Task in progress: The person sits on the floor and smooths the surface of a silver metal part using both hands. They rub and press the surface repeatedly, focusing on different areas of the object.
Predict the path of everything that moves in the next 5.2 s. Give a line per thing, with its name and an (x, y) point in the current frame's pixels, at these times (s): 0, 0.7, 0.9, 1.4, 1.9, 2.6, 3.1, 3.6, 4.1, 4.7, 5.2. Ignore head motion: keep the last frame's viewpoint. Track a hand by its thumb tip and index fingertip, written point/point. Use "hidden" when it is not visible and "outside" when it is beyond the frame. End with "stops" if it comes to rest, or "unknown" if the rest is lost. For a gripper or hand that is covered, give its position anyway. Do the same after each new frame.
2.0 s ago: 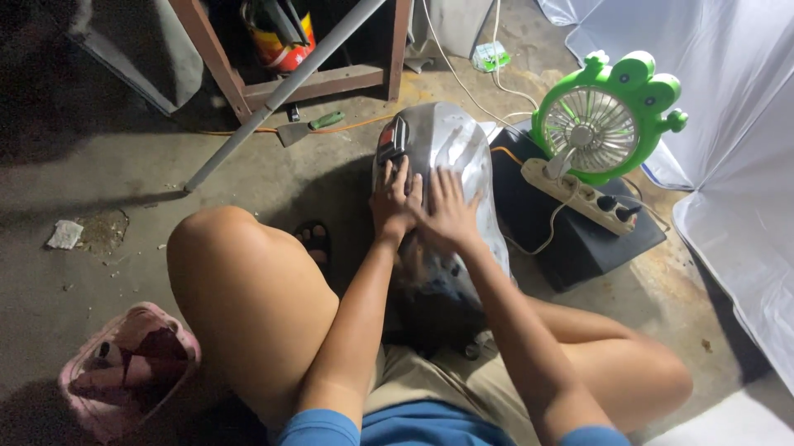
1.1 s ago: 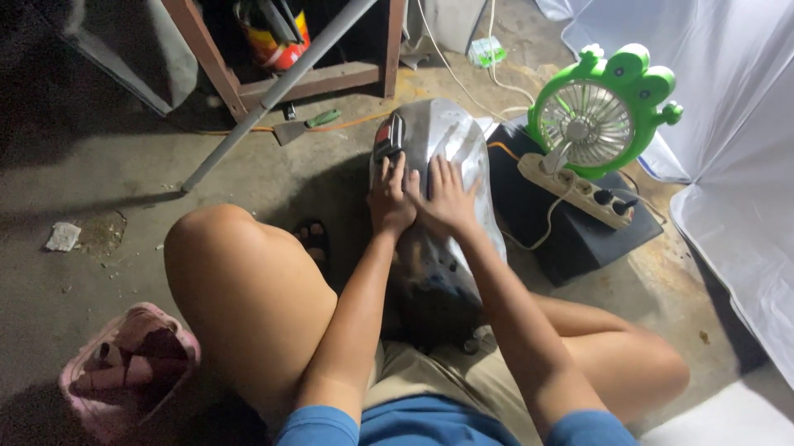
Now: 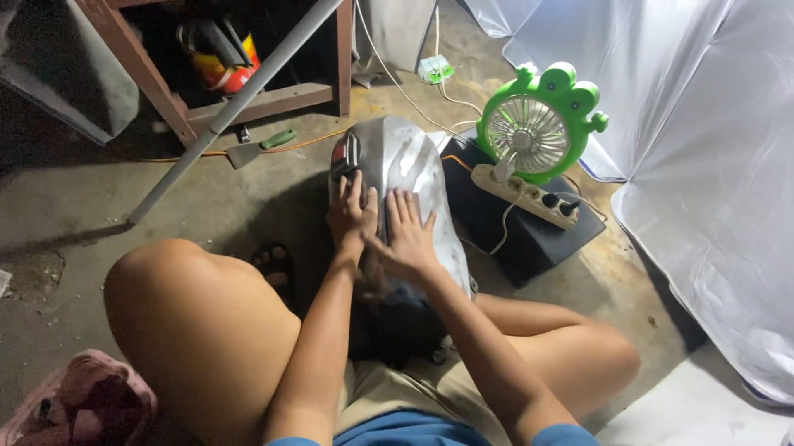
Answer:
small dark sandpaper piece: (401, 202) (401, 169) (400, 204) (396, 205) (397, 204) (398, 202) (394, 204) (397, 199) (396, 185) (398, 182) (394, 187)
right hand: (364, 240)/(388, 193) (363, 185)/(390, 159) (361, 240)/(386, 197) (364, 237)/(383, 196) (368, 195)/(389, 168) (363, 237)/(386, 196) (363, 240)/(384, 196) (367, 230)/(385, 188) (367, 195)/(390, 167) (366, 197)/(390, 171) (364, 216)/(382, 178)

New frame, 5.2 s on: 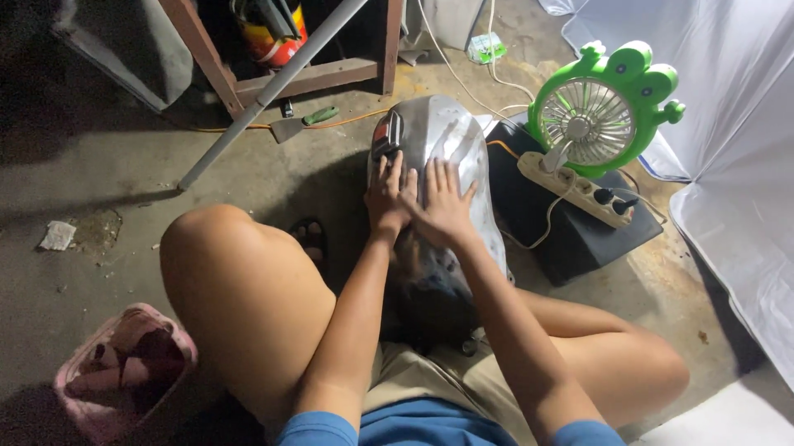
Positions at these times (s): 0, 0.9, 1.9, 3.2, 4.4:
small dark sandpaper piece: (440, 172) (436, 179) (444, 217) (543, 199) (448, 186)
right hand: (407, 199)/(429, 161) (396, 206)/(424, 169) (416, 253)/(433, 204) (549, 205)/(560, 176) (417, 213)/(436, 172)

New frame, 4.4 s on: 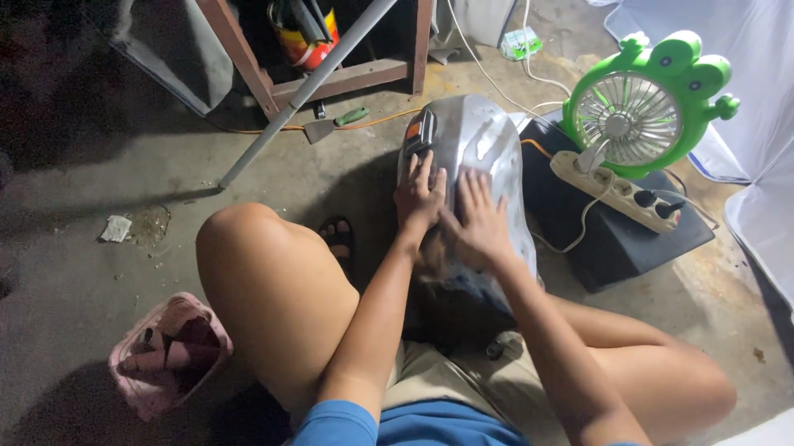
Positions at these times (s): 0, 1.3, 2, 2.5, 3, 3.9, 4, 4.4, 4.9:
small dark sandpaper piece: (471, 186) (463, 156) (467, 180) (463, 164) (463, 158) (461, 163) (462, 152) stops
right hand: (440, 213)/(459, 172) (440, 168)/(459, 146) (441, 203)/(455, 169) (436, 196)/(435, 165) (435, 172)/(455, 145) (437, 197)/(434, 166) (433, 164)/(453, 140) (439, 171)/(453, 145) (441, 170)/(454, 143)

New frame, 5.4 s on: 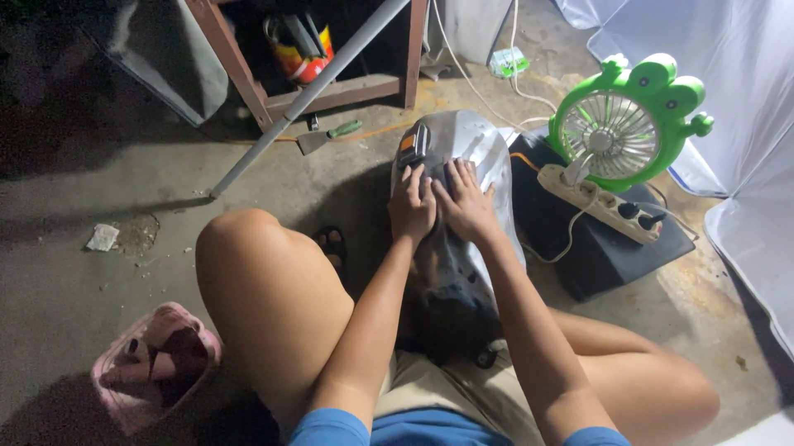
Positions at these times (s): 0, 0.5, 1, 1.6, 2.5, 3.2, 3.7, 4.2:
small dark sandpaper piece: (458, 171) (457, 178) (456, 181) (457, 196) (452, 195) (458, 174) (458, 176) (459, 186)
right hand: (433, 186)/(449, 161) (433, 197)/(443, 170) (437, 199)/(445, 171) (448, 222)/(449, 188) (443, 227)/(445, 190) (464, 176)/(453, 158) (460, 181)/(451, 162) (460, 192)/(452, 174)

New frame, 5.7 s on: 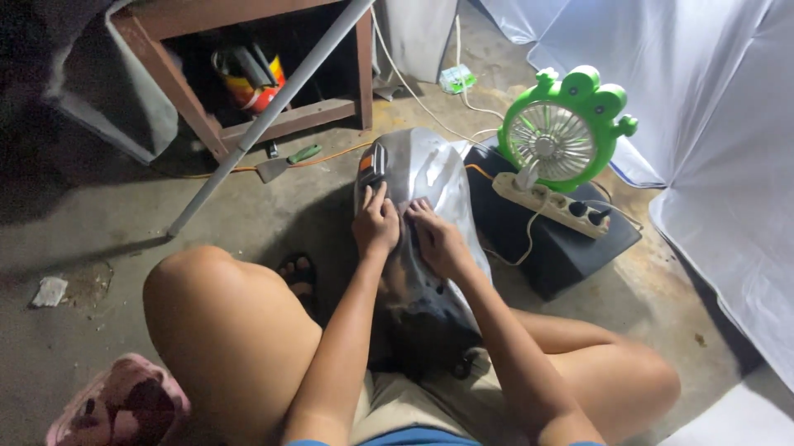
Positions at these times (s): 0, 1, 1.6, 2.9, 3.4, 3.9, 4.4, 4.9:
small dark sandpaper piece: (417, 211) (416, 194) (414, 193) (415, 195) (414, 200) (414, 202) (414, 206) (415, 209)
right hand: (418, 225)/(406, 208) (418, 200)/(407, 183) (414, 204)/(403, 185) (415, 205)/(407, 188) (416, 210)/(404, 192) (416, 215)/(406, 196) (414, 219)/(402, 202) (416, 224)/(405, 205)

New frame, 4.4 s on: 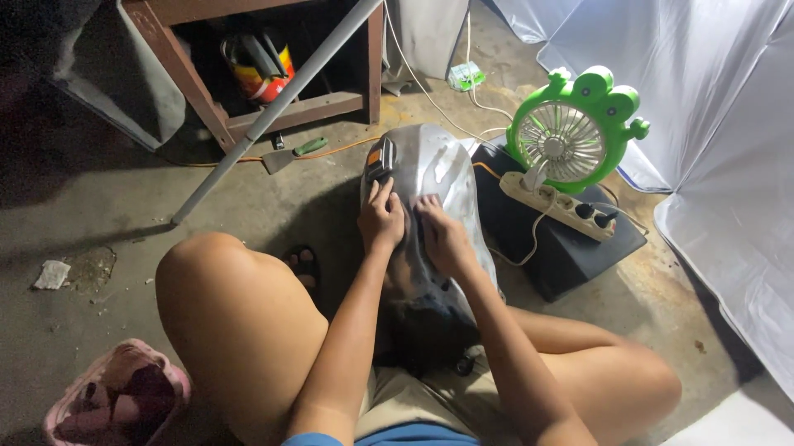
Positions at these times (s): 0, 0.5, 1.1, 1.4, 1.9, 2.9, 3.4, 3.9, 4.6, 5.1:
right hand: (426, 218)/(414, 201) (427, 224)/(417, 204) (428, 207)/(418, 191) (427, 227)/(417, 207) (429, 228)/(419, 207) (423, 217)/(412, 202) (422, 207)/(414, 191) (419, 195)/(411, 180) (421, 221)/(413, 203) (424, 223)/(415, 206)

